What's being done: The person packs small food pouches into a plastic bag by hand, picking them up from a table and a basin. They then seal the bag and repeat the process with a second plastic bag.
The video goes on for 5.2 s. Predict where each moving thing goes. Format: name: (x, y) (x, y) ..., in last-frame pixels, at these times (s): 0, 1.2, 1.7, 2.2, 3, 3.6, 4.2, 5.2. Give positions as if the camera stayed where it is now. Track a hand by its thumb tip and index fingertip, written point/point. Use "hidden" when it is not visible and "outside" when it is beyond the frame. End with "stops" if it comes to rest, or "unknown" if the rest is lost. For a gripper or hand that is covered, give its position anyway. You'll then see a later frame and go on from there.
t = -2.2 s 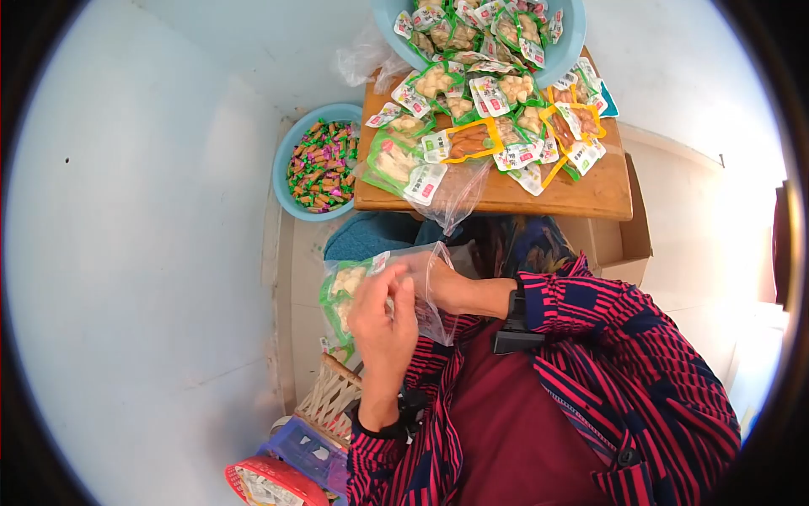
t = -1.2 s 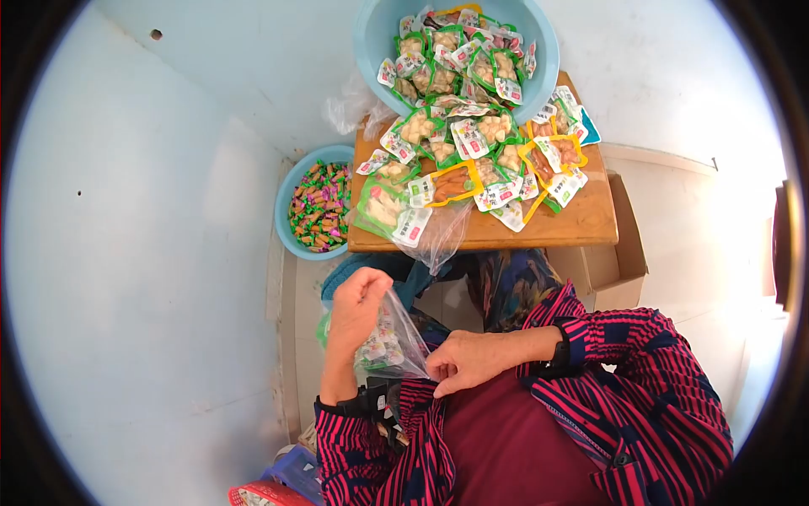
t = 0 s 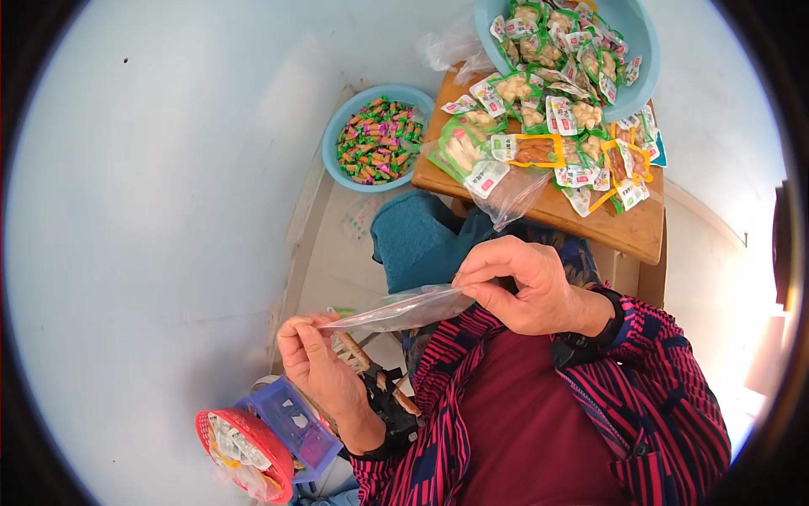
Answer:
clear zip bag of green pouches: (394, 310) (418, 302) (418, 302) (424, 304) (430, 312) (436, 315) (455, 313) (437, 325)
left hand: (303, 326)/(313, 324) (423, 328)/(412, 318) (420, 327)/(408, 321) (416, 326)/(413, 314) (384, 349)/(370, 349) (388, 360)/(364, 347) (441, 340)/(435, 339) (432, 280)/(433, 295)
right hand: (470, 288)/(465, 266) (461, 306)/(451, 292) (470, 298)/(463, 287) (473, 302)/(465, 280) (469, 322)/(479, 312) (480, 330)/(502, 310) (471, 333)/(451, 294) (475, 327)/(446, 278)

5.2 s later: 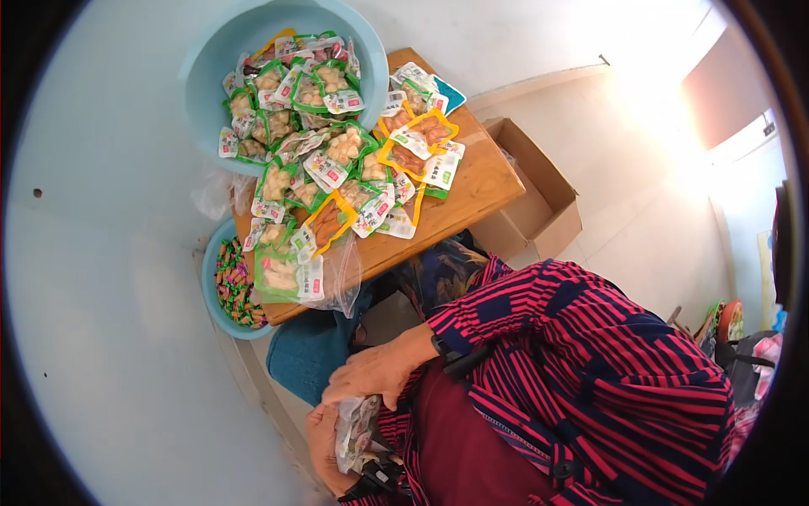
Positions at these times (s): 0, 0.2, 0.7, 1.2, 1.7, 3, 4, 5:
clear zip bag of green pouches: (358, 428) (357, 429) (394, 320) (571, 190) (530, 180) hidden hidden hidden
left hand: (330, 397)/(343, 404) (330, 399)/(342, 407) (360, 358)/(370, 360) (378, 324)/(384, 336) (373, 334)/(379, 343) (344, 315)/(354, 322) (334, 319)/(343, 325) (216, 211)/(200, 212)
right hand: (387, 408)/(326, 401) (384, 406)/(340, 406) (431, 323)/(398, 297) (574, 195)/(576, 192) (536, 185)/(534, 187) (428, 181)/(424, 172) (385, 186)/(376, 179) (405, 208)/(396, 188)

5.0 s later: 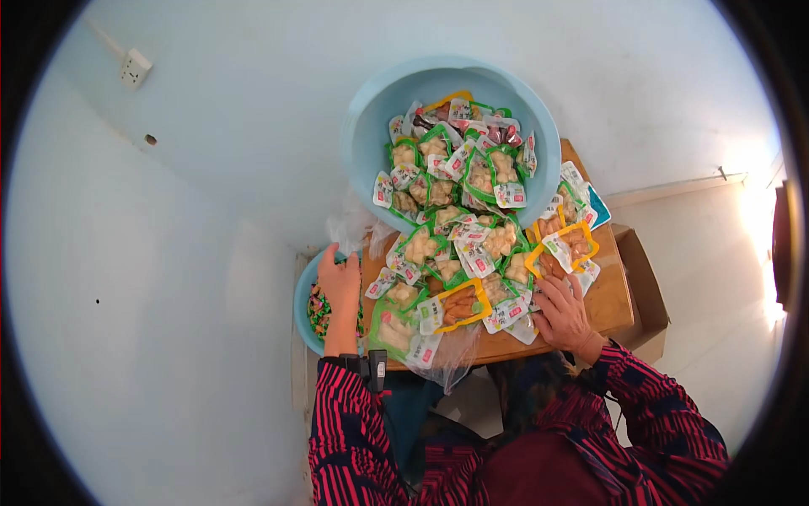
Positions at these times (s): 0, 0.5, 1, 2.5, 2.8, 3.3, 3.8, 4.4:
clear plastic zip bag: (346, 228) (358, 218) (349, 228) (436, 403) (419, 404) (430, 401) (454, 384) (464, 416)
left hand: (353, 254)/(334, 246) (357, 234)/(342, 212) (339, 252)/(340, 245) (417, 423)/(414, 409) (367, 429)/(366, 419) (368, 421)/(374, 409) (389, 425)/(394, 409) (393, 431)/(405, 427)
right hand: (538, 318)/(538, 299) (537, 319)/(537, 300) (539, 316)/(537, 300) (469, 411)/(470, 400) (491, 394)/(494, 386) (485, 436)/(470, 407) (513, 367)/(507, 370) (518, 363)/(515, 373)

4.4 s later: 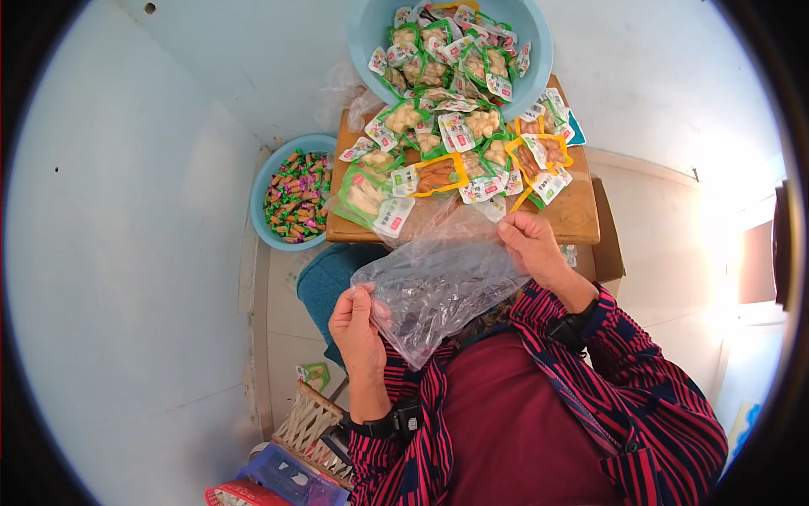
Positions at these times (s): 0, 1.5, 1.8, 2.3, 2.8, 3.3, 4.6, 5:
clear plastic zip bag: (436, 285) (469, 283) (458, 282) (437, 266) (384, 244) (359, 264) (339, 305) (330, 306)
left hand: (358, 290)/(372, 287) (409, 305)/(408, 291) (385, 295)/(396, 295) (363, 301)/(370, 294) (347, 326)/(337, 315) (364, 327)/(352, 315) (335, 324)/(329, 319) (334, 328)/(327, 323)
right hand: (501, 221)/(496, 236) (523, 211)/(519, 233) (519, 209)/(516, 229) (493, 228)/(500, 217) (446, 260)/(440, 243) (405, 318)/(388, 301) (393, 200)/(386, 215) (409, 186)/(399, 198)

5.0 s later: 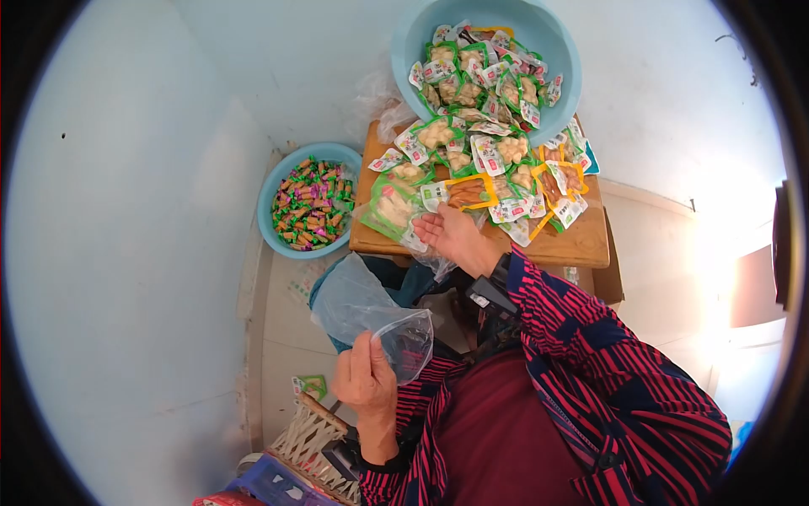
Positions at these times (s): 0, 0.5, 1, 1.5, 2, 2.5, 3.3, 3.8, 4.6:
clear plastic zip bag: (369, 316) (397, 268) (477, 208) (498, 206) (491, 200) (488, 205) (492, 212) (493, 216) (498, 219)
yellow-edged food pouch: (460, 194) (496, 229) (585, 237) (562, 251) (519, 224) (469, 223) (489, 215) (491, 219) (500, 221)
yellow-edged food pouch: (561, 178) (561, 178) (561, 178) (561, 178) (561, 178) (561, 178) (561, 178) (563, 176) (600, 224)
left hand: (373, 339)/(365, 334) (387, 280)/(381, 276) (496, 213)/(496, 206) (531, 222)/(531, 214) (537, 232)/(537, 223) (527, 231)/(527, 223) (515, 237)/(511, 227) (516, 248)/(510, 231) (509, 249)/(506, 242)
right hand: (439, 201)/(426, 213) (512, 238)/(503, 239) (610, 242)/(610, 236) (576, 256)/(572, 250) (544, 243)/(537, 224) (493, 237)/(487, 240) (575, 187)/(562, 193) (562, 188)/(562, 191) (613, 240)/(604, 238)

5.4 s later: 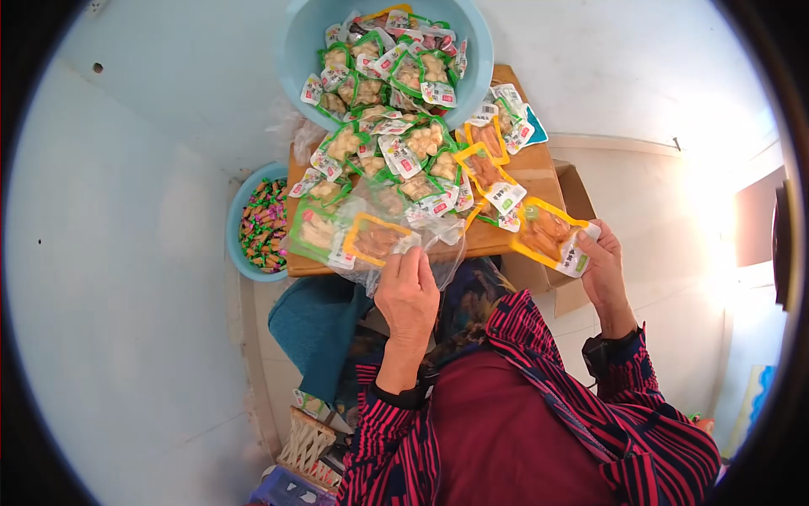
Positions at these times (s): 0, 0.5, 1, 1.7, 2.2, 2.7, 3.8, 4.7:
clear plastic zip bag: (392, 234) (390, 231) (376, 222) (388, 224) (390, 229) (390, 229) (373, 236) (375, 233)
yellow-edged food pouch: (382, 240) (378, 241) (366, 243) (364, 244) (369, 247) (371, 248) (347, 248) (349, 243)
yellow-edged food pouch: (554, 237) (457, 267) (393, 216) (378, 212) (383, 212) (386, 213) (364, 213) (364, 206)
yellow-edged food pouch: (489, 178) (489, 178) (489, 178) (489, 178) (489, 179) (505, 172) (396, 253) (362, 245)
left hand: (423, 257)/(420, 251) (421, 258)/(419, 247) (426, 260)/(425, 247) (419, 264)/(417, 251) (426, 289)/(415, 283) (415, 284)/(408, 283) (415, 278)/(409, 273) (403, 276)/(400, 272)
right hand: (583, 232)/(583, 229) (484, 263)/(480, 255) (417, 220)/(413, 211) (476, 231)/(472, 224) (498, 200)/(516, 193) (519, 173)/(525, 176) (426, 249)/(415, 233) (415, 260)/(415, 237)

